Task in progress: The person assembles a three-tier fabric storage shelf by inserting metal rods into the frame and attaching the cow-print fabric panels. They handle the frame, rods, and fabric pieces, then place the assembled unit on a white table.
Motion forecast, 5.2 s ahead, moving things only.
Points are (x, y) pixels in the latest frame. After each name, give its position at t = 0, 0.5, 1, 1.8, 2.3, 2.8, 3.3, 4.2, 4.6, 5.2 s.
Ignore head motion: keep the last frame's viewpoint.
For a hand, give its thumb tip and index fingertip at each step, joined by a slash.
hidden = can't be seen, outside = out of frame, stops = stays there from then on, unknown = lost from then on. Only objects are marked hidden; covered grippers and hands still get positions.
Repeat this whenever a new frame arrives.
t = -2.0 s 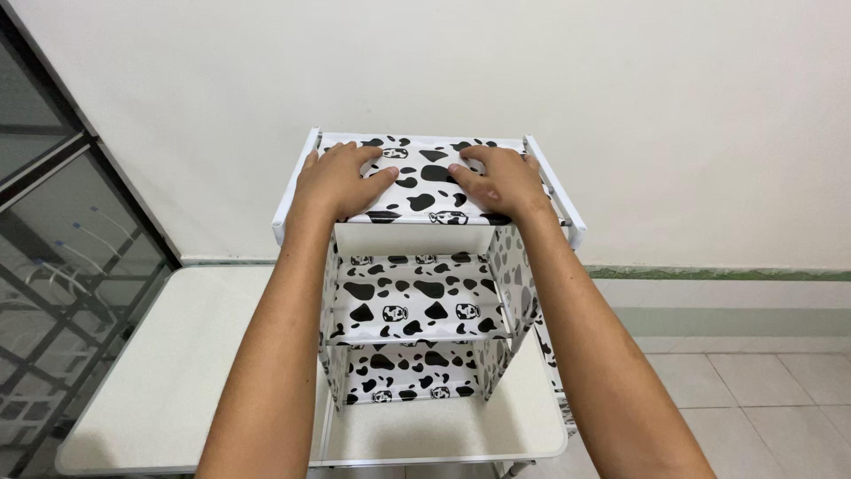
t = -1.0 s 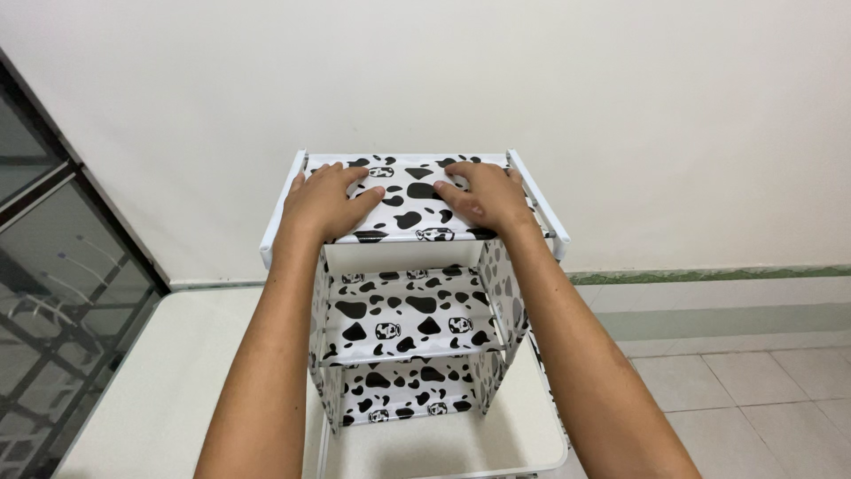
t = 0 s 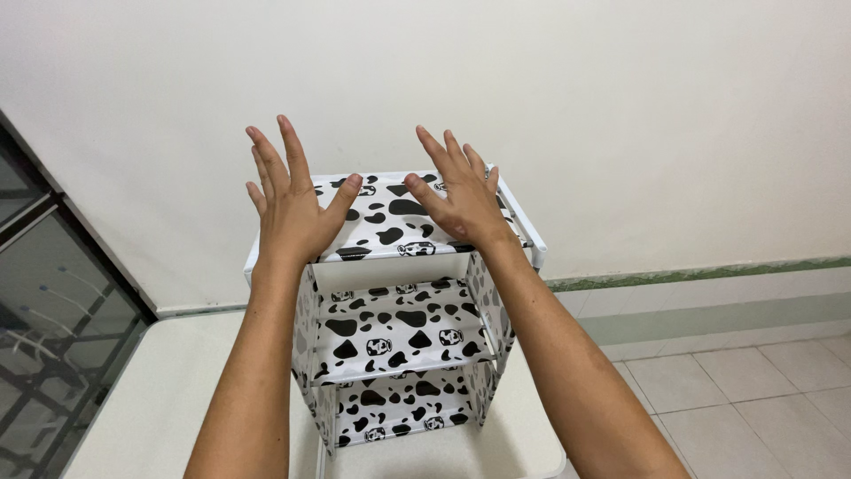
cow-print fabric shelf unit: (402, 339) (392, 338) (359, 332) (315, 342) (309, 345) (304, 339) (343, 332) (336, 331) (335, 336) (373, 339)
cow-print fabric panel: (386, 216) (384, 214) (373, 212) (321, 212) (320, 214) (349, 215) (403, 214) (400, 215) (406, 220) (370, 223)
white plastic connector bar: (254, 250) (254, 250) (254, 250) (229, 213) (220, 214) (243, 227) (290, 229) (277, 232) (274, 234) (242, 227)
left hand: (363, 179)/(279, 117) (353, 204)/(332, 208) (201, 250)/(230, 251) (257, 290)/(285, 296) (264, 284)/(282, 308) (234, 223)/(248, 216) (287, 191)/(300, 182) (286, 190)/(298, 206) (278, 188)/(302, 204) (278, 190)/(305, 203)
right hand: (401, 182)/(418, 132) (390, 213)/(413, 186) (301, 245)/(309, 218) (230, 291)/(228, 261) (224, 281)/(226, 250) (249, 202)/(253, 191) (268, 194)/(290, 170) (273, 199)/(288, 184) (267, 190)/(286, 172) (350, 158)/(379, 135)

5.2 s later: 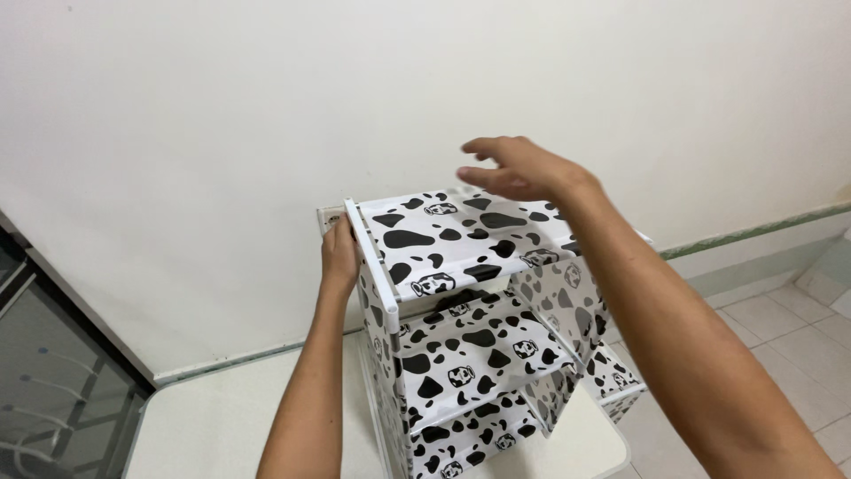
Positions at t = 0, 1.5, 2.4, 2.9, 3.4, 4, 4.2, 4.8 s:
cow-print fabric shelf unit: (481, 359) (550, 354) (494, 351) (494, 351) (498, 348) (538, 333) (516, 336) (520, 346)
cow-print fabric panel: (472, 239) (457, 234) (466, 234) (451, 246) (446, 236) (404, 225) (389, 234) (380, 243)
white plastic connector bar: (371, 259) (371, 259) (371, 259) (333, 275) (330, 259) (275, 268) (259, 256) (254, 273)
white connector bar with rods: hidden (568, 204) (600, 222) (570, 236) (567, 228) (528, 195) (513, 197) (500, 210)
left hand: (342, 216)/(365, 226) (651, 276)/(598, 258) (605, 155)/(587, 169) (554, 180)/(527, 197) (549, 164)/(525, 183) (511, 121)/(483, 140) (496, 130)/(470, 150) (483, 142)/(460, 167)
right hand: (457, 174)/(467, 149) (610, 272)/(597, 259) (538, 196)/(522, 192) (514, 229)/(499, 229) (521, 212)/(502, 213) (625, 228)/(595, 217) (593, 266)/(590, 244) (672, 230)/(696, 208)

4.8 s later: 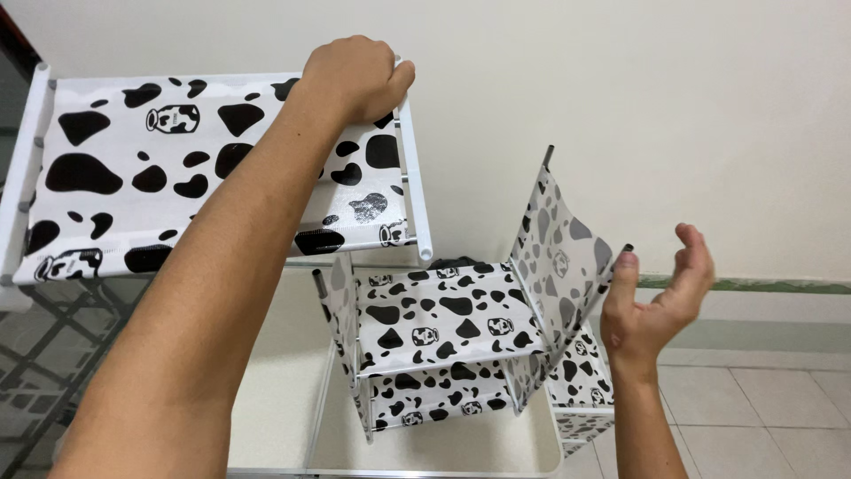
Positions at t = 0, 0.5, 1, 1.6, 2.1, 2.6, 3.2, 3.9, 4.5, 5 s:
cow-print fabric panel: (213, 173) (45, 133) (152, 240) (198, 315) (192, 341) (179, 347) (173, 339) (219, 269) (208, 256) (179, 266)
white plastic connector bar: (24, 173) outside (12, 225) (116, 308) (112, 298) (97, 294) (83, 305) (114, 333) (78, 305) (31, 308)
white connector bar with rods: (414, 166) (257, 163) (245, 233) (287, 293) (278, 323) (262, 332) (247, 315) (288, 213) (276, 207) (248, 223)
left hand: (398, 65)/(369, 97) (268, 47)/(244, 71) (82, 149)/(71, 131) (101, 299)/(120, 320) (92, 296)/(107, 317) (83, 283)/(108, 299) (80, 290)/(96, 307) (90, 299)/(115, 306) (83, 324)/(112, 344) (58, 332)/(74, 348)
right hand: (622, 252)/(677, 229) (222, 202)/(254, 164) (209, 263)/(215, 264) (265, 292)/(295, 276) (99, 272)/(118, 267) (92, 274)/(117, 285) (70, 275)/(100, 267) (98, 345)/(118, 371) (80, 334)/(89, 355) (66, 343)/(92, 360)

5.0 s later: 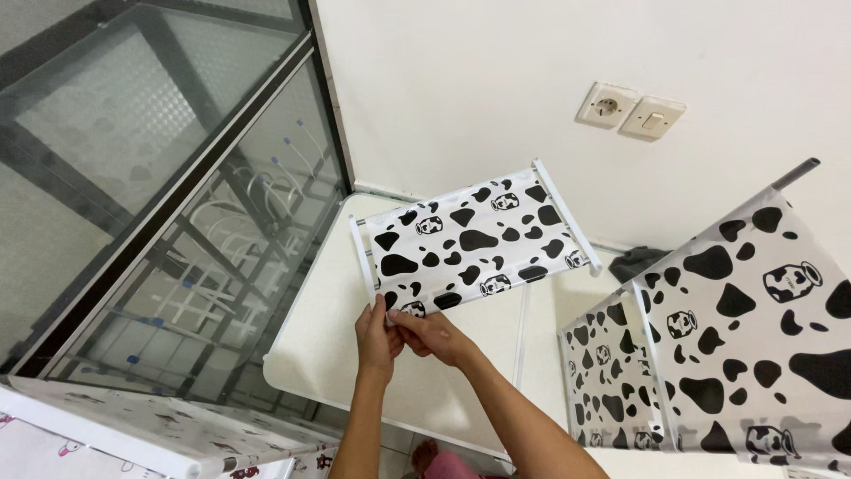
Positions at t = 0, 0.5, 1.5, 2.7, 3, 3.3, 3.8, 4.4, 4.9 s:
cow-print fabric panel: (472, 242) (479, 248) (508, 277) (529, 295) (525, 289) (501, 263) (490, 227) (452, 255) (448, 294)
white plastic connector bar: (366, 270) (369, 272) (380, 298) (368, 223) (354, 217) (359, 233) stops
white connector bar with rods: (566, 216) (595, 229) (594, 227) (608, 264) (606, 256) (573, 221) (589, 191) (544, 226) (541, 287)
left hand: (378, 295)/(390, 314) (385, 298)/(390, 314) (388, 325)/(393, 329) (357, 278)/(348, 281) (351, 272)/(343, 276) (399, 276)/(389, 298) (407, 250)/(406, 243) (379, 257)/(379, 248) (379, 285)/(381, 278)
right hand: (392, 312)/(418, 336) (385, 323)/(388, 339) (414, 354)/(423, 360) (437, 345)/(445, 350) (436, 342)/(445, 350) (423, 337)/(432, 343) (426, 328)/(447, 328) (575, 259)/(558, 262) (546, 281)/(542, 287)

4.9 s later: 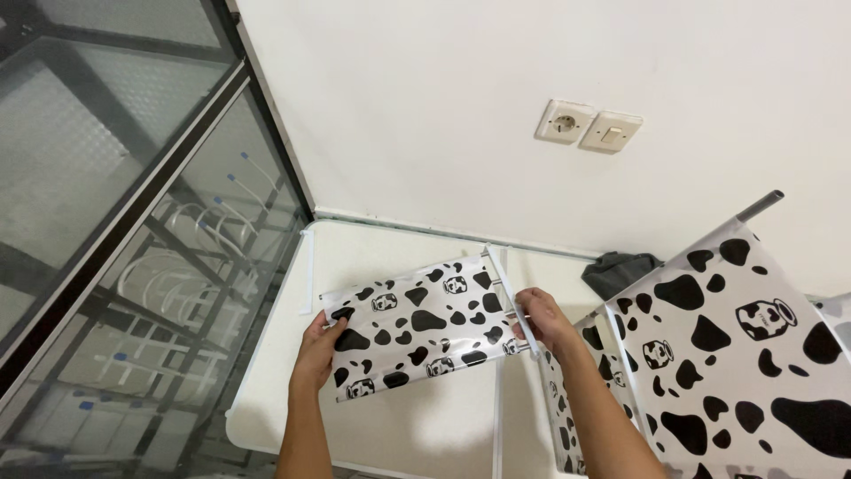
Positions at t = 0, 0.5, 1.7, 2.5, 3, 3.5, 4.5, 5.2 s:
cow-print fabric panel: (419, 322) (358, 339) (298, 354) (356, 427) (338, 411) (309, 406) stops
white connector bar with rods: (512, 299) (541, 278) (553, 274) (561, 288) (556, 302) (543, 353) (554, 351) (568, 328)
gray metal rod: hidden (489, 358) (476, 335) (469, 341) (460, 357) (422, 360) (425, 349) (377, 329)
gray metal rod: hidden (481, 323) (475, 302) (469, 302) (460, 319) (439, 327) (453, 317) (470, 303)
left hand: (345, 318)/(347, 308) (281, 344)/(279, 345) (218, 350)/(219, 355) (361, 375)/(329, 362) (381, 391)/(349, 372) (367, 331)/(393, 320) (417, 343)/(427, 337) (376, 310)/(379, 315)
right hand: (516, 293)/(512, 298) (537, 281)/(537, 296) (544, 277)/(550, 298) (551, 294)/(549, 312) (548, 311)/(543, 330) (540, 345)/(526, 365) (550, 343)/(540, 365) (557, 329)/(547, 349)

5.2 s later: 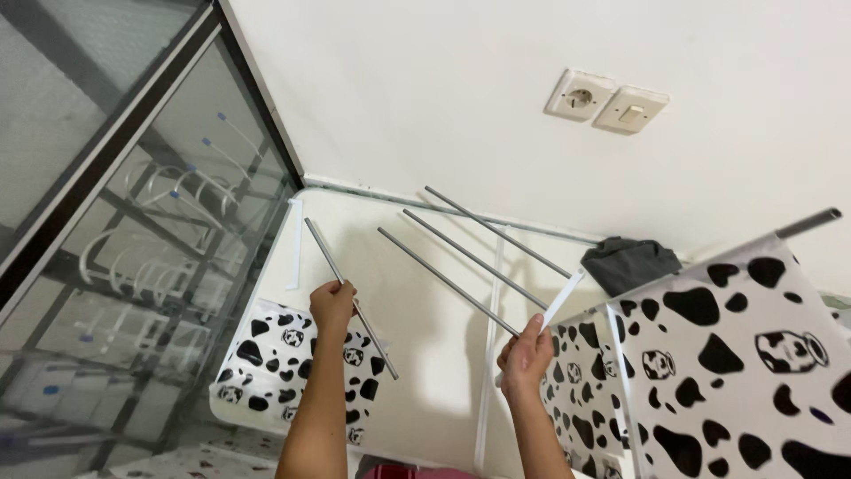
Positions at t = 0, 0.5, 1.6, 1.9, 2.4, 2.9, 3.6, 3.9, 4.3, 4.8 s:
white connector bar with rods: (551, 314) (513, 315) (489, 311) (495, 307) (499, 301) (527, 290) (518, 311) (514, 308) (512, 307) (517, 315)
gray metal rod: (351, 298) (337, 257) (366, 208) stops
gray metal rod: (448, 281) (428, 275) (396, 273) (397, 278) (400, 282) (359, 247) (354, 205) stops
left hand: (348, 281)/(352, 285) (333, 244)/(331, 247) (397, 270)/(406, 271) (399, 274)/(409, 279) (397, 272)/(400, 283) (358, 240)/(361, 247) (357, 192)/(358, 210) (352, 195)/(356, 205) (349, 196)/(353, 207) (365, 208)/(362, 199)
right hand: (539, 313)/(526, 334) (510, 312)/(496, 334) (489, 304)/(477, 324) (493, 304)/(479, 325) (492, 301)/(480, 321) (524, 287)/(508, 307) (511, 313)/(494, 329) (506, 311)/(490, 327) (503, 312)/(486, 328) (507, 320)/(490, 335)

